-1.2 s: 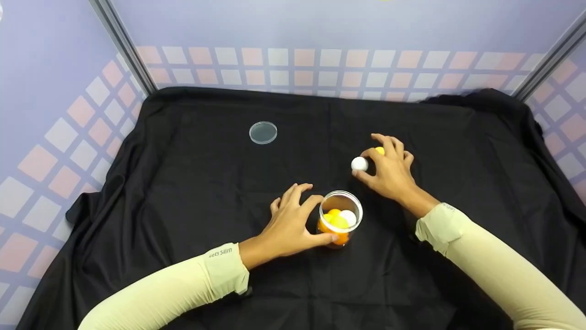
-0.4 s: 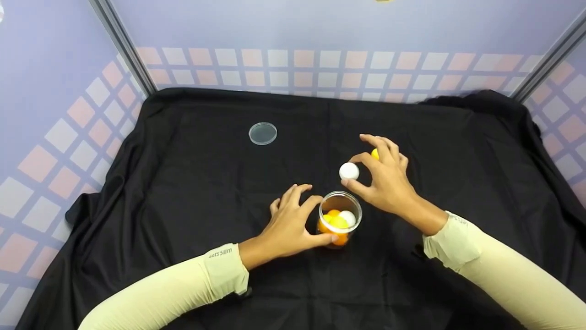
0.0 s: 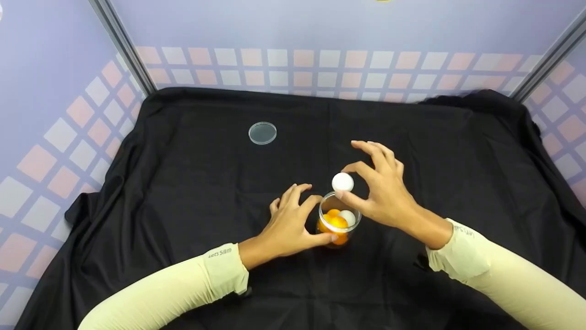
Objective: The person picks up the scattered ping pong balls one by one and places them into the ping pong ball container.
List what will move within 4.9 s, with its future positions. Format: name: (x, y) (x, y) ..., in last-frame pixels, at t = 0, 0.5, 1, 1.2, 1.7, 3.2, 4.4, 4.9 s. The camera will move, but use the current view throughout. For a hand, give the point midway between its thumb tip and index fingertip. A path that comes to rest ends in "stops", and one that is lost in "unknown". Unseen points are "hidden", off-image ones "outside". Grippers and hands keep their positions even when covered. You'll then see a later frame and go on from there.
white ping pong ball: (342, 182) (339, 195) (339, 199) (340, 199) (339, 198) (334, 206) stops
right hand: (338, 181) (334, 192) (334, 197) (334, 197) (334, 196) (340, 191) (378, 142) (380, 143)

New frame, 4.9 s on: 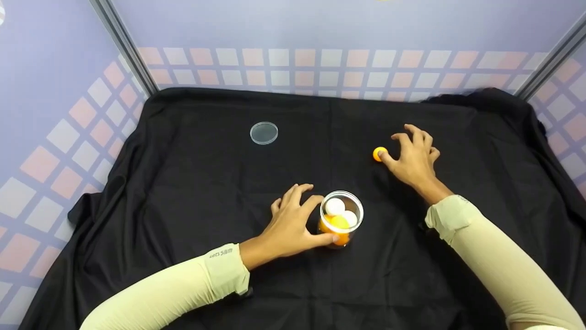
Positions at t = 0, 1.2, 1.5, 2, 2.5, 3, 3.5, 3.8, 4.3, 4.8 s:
orange ping pong ball: (380, 154) (380, 154) (380, 154) (379, 153) (375, 155) (361, 162) (352, 174) (352, 184) (348, 196) (349, 195)
right hand: (382, 142) (378, 151) (379, 151) (377, 151) (373, 152) (358, 159) (351, 172) (350, 182) (346, 192) (346, 193)

